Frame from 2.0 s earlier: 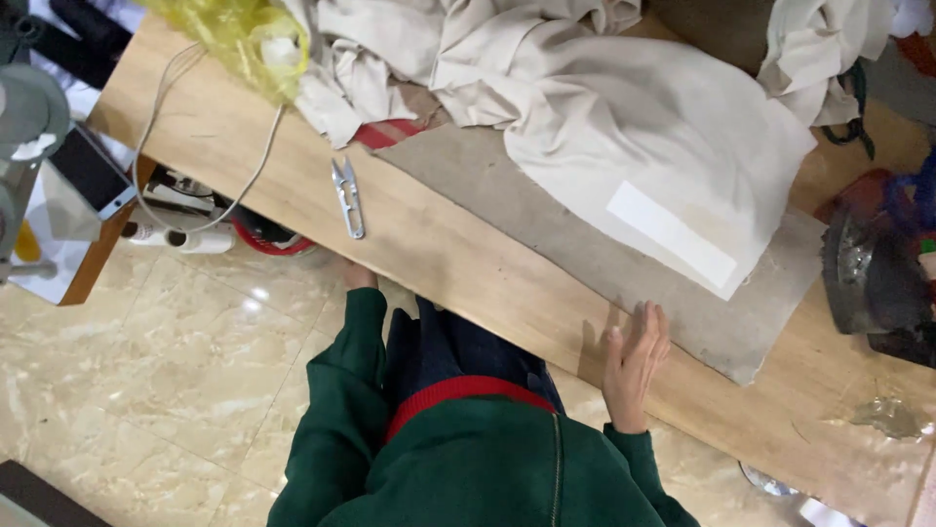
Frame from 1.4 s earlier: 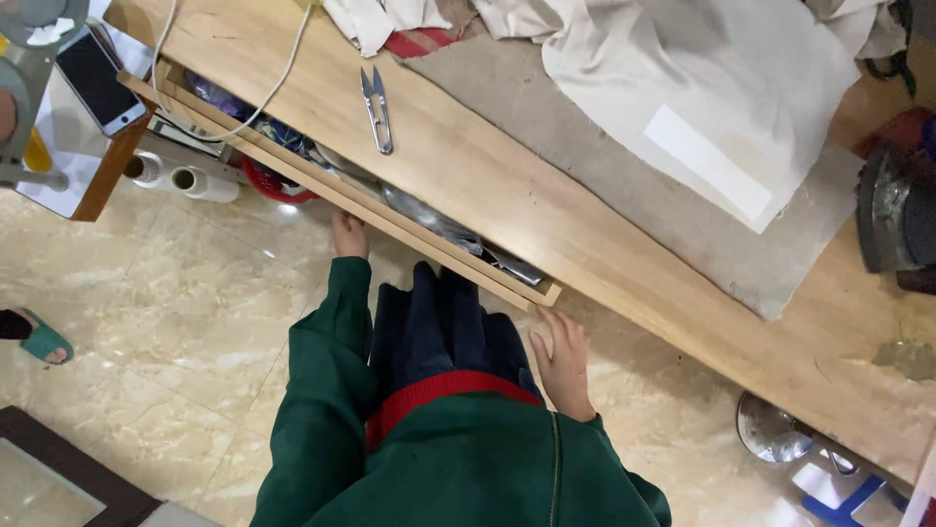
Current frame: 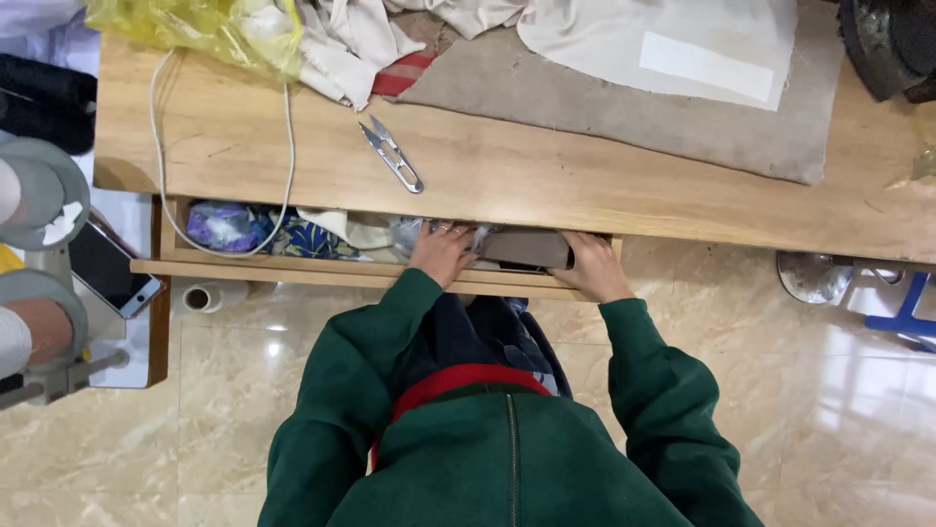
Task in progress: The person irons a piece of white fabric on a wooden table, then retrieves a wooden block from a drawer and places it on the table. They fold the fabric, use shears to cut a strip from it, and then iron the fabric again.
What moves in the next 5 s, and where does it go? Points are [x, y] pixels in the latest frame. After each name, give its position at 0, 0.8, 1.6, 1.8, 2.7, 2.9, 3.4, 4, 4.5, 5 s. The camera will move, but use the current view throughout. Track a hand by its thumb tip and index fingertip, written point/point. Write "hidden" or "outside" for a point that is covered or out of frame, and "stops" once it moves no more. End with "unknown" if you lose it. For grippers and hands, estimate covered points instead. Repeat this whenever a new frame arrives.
brown wooden block: [526, 247] [697, 280] outside outside outside outside outside stops
white fabric with fused strip: [673, 41] [673, 41] [673, 41] [673, 41] [673, 41] [673, 41] [673, 41] outside outside [670, 58]
left hand: [479, 257]/[475, 237] [612, 344]/[622, 256] [616, 117]/[606, 82] [635, 98]/[622, 54] [367, 157]/[307, 121] [353, 136]/[292, 113] [576, 42]/[582, 22] [611, 13]/[608, 11] outside outside
right hand: [555, 271]/[559, 230] [689, 332]/[793, 281] [697, 80]/[706, 14] [695, 76]/[703, 12] [634, 96]/[649, 54] [717, 87]/[742, 55] [783, 77]/[789, 74] [789, 58]/[796, 49] [844, 43]/[848, 36] [902, 134]/[902, 133]

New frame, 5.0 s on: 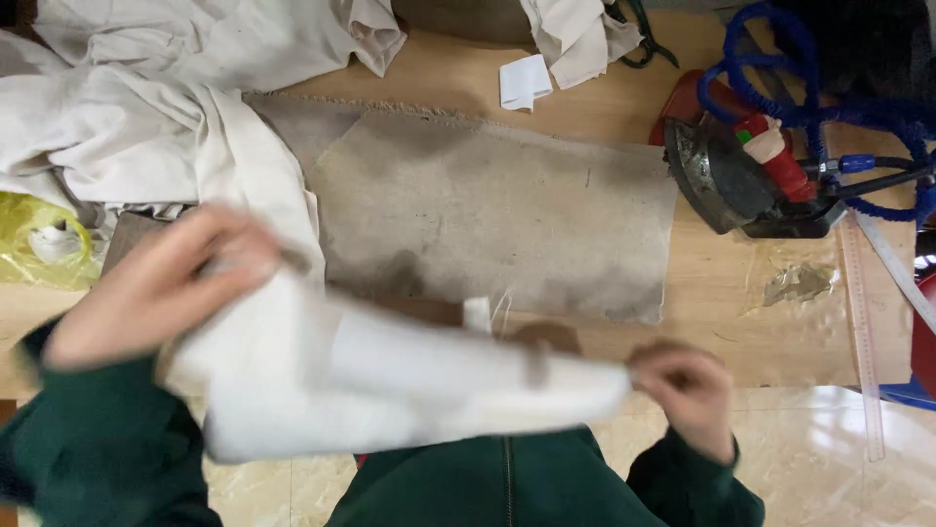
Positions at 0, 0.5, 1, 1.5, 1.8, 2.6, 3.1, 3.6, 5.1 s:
white fabric with fused strip: [351, 359] [448, 276] [443, 269] [443, 266] [453, 267] [335, 269] [428, 232] [379, 198] [386, 202]
left hand: [260, 276]/[273, 248] [394, 152]/[411, 139] [405, 206]/[403, 206] [396, 203]/[393, 202] [427, 176]/[427, 159] [254, 117]/[251, 119] [427, 124]/[444, 113] [481, 232]/[471, 185] [497, 288]/[497, 245]
right hand: [635, 380]/[637, 376] [578, 243]/[584, 228] [559, 268]/[551, 255] [552, 274]/[549, 268] [552, 245]/[565, 231] [485, 325]/[490, 314] [510, 287]/[514, 278] [478, 334]/[473, 287] [509, 344]/[508, 296]

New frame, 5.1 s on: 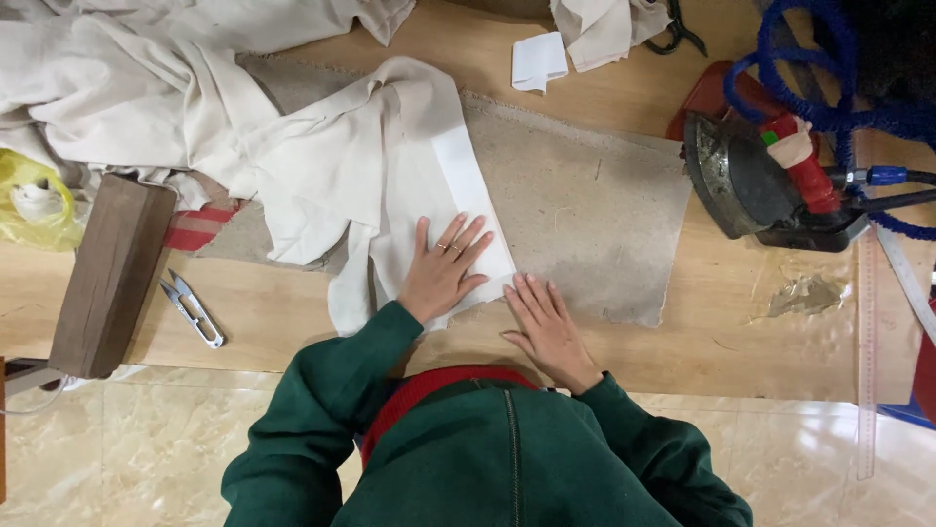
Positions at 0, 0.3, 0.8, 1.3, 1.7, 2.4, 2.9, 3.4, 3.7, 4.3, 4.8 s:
white fabric with fused strip: [380, 183] [382, 186] [382, 186] [382, 186] [382, 186] [378, 202] [372, 177] outside [401, 98] [416, 121] [426, 120]
left hand: [492, 280]/[495, 235] [487, 274]/[490, 233] [473, 290]/[476, 251] [488, 321]/[491, 281] [526, 224]/[503, 179] [513, 259]/[502, 256] [397, 260]/[402, 257] outside [357, 212]/[364, 207] [366, 234]/[367, 227] [337, 139]/[333, 148]
right hand: [500, 337]/[503, 289] [505, 332]/[509, 284] [512, 324]/[513, 281] [615, 142]/[622, 117] [654, 34]/[678, 2] [425, 95]/[443, 91] [463, 24]/outside outside [544, 112]/[541, 93] [534, 173]/[552, 162] [571, 81]/[572, 77]

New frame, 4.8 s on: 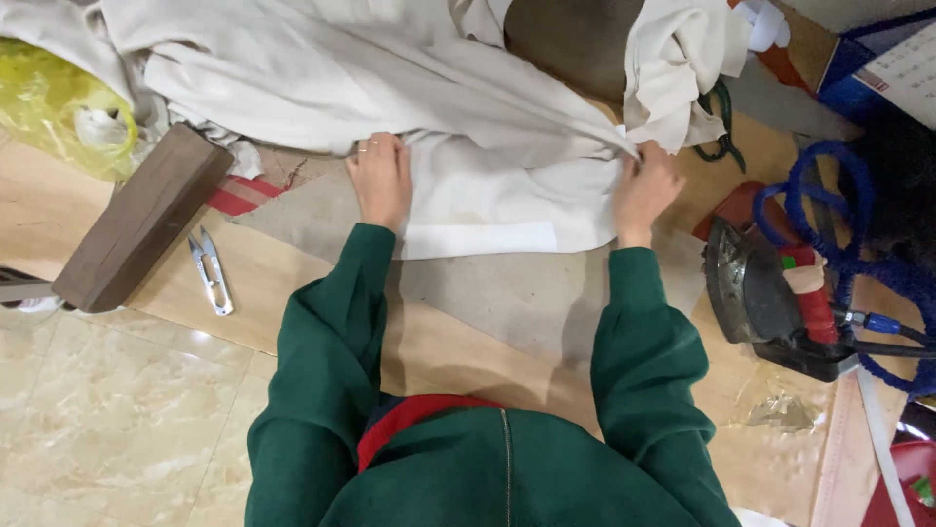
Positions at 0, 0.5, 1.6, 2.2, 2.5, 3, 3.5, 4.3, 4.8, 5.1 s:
large green-handled shears: [718, 124] [718, 124] [718, 124] [718, 124] [718, 124] [718, 124] [724, 125] [764, 338] [592, 361] [589, 355]
left hand: [407, 147]/[400, 154] [407, 160]/[393, 146] [450, 299]/[422, 250] [446, 299]/[413, 254] [441, 297]/[410, 254] [436, 290]/[413, 253] [435, 288]/[414, 253] [415, 273]/[408, 254] [424, 281]/[410, 258] [425, 281]/[423, 252]
right hand: [629, 158]/[631, 155] [562, 210]/[554, 195] [552, 244]/[545, 211] [542, 251]/[547, 206] [669, 189]/[683, 158] [728, 149]/[745, 131] [725, 158]/[733, 160] [712, 401]/[730, 381] [601, 386]/[579, 372] [605, 364]/[565, 369]

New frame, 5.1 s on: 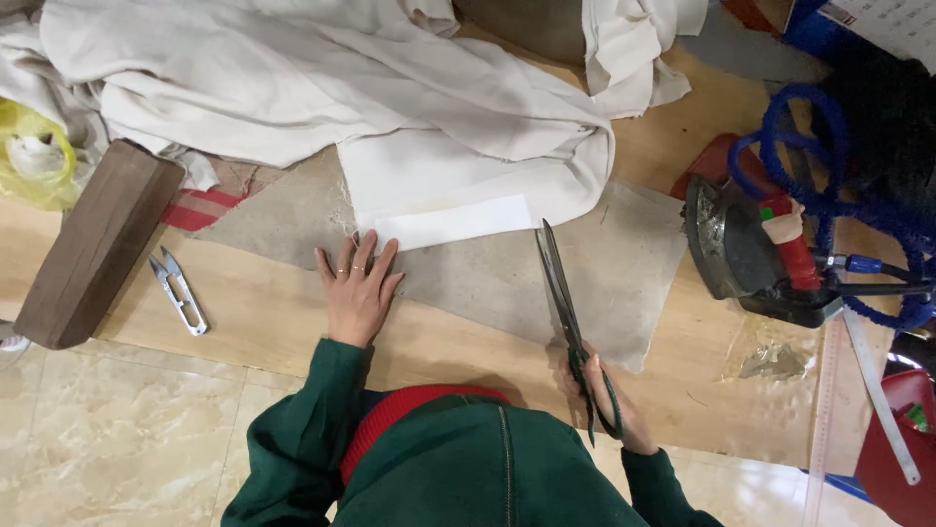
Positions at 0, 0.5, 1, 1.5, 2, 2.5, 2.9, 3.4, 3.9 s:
white fabric with fused strip: [453, 143] [453, 143] [453, 143] [453, 143] [453, 143] [453, 143] [429, 150] [429, 152] [420, 149]
large green-handled shears: [572, 331] [565, 289] [563, 293] [567, 294] [575, 349] [407, 393] [359, 358] [351, 334] [353, 328]
left hand: [402, 274]/[395, 244] [402, 271]/[397, 243] [401, 272]/[396, 242] [402, 271]/[390, 243] [393, 274]/[385, 246] [364, 281]/[371, 258] [363, 265]/[366, 256] [358, 262]/[359, 262] [353, 258]/[354, 260]
right hand: [590, 336]/[552, 345] [574, 309]/[557, 296] [575, 301]/[547, 302] [572, 298]/[545, 298] [570, 353]/[544, 367] [434, 413]/[401, 421] [381, 381]/[379, 353] [371, 365]/[364, 340] [376, 356]/[364, 337]

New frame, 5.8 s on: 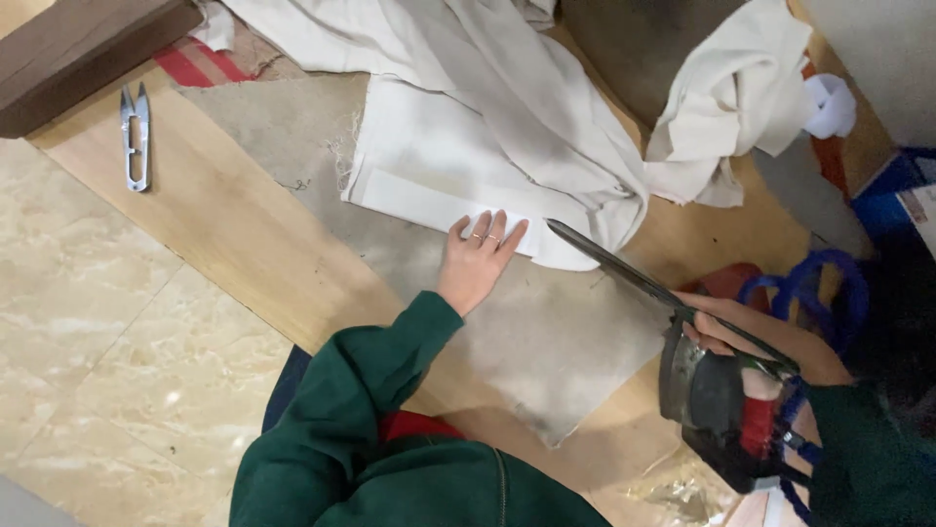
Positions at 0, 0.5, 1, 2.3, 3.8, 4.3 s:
large green-handled shears: [670, 297] [658, 278] [640, 254] [613, 242] [522, 221] [506, 218]
left hand: [491, 236]/[522, 220] [512, 238]/[526, 217] [501, 236]/[530, 221] [512, 280]/[499, 229] [438, 250]/[403, 202] [436, 250]/[400, 203]
right hand: [708, 320]/[662, 316] [685, 295]/[659, 290] [661, 281]/[631, 244] [629, 268]/[604, 232] [532, 242]/[525, 212] [508, 236]/[505, 210]

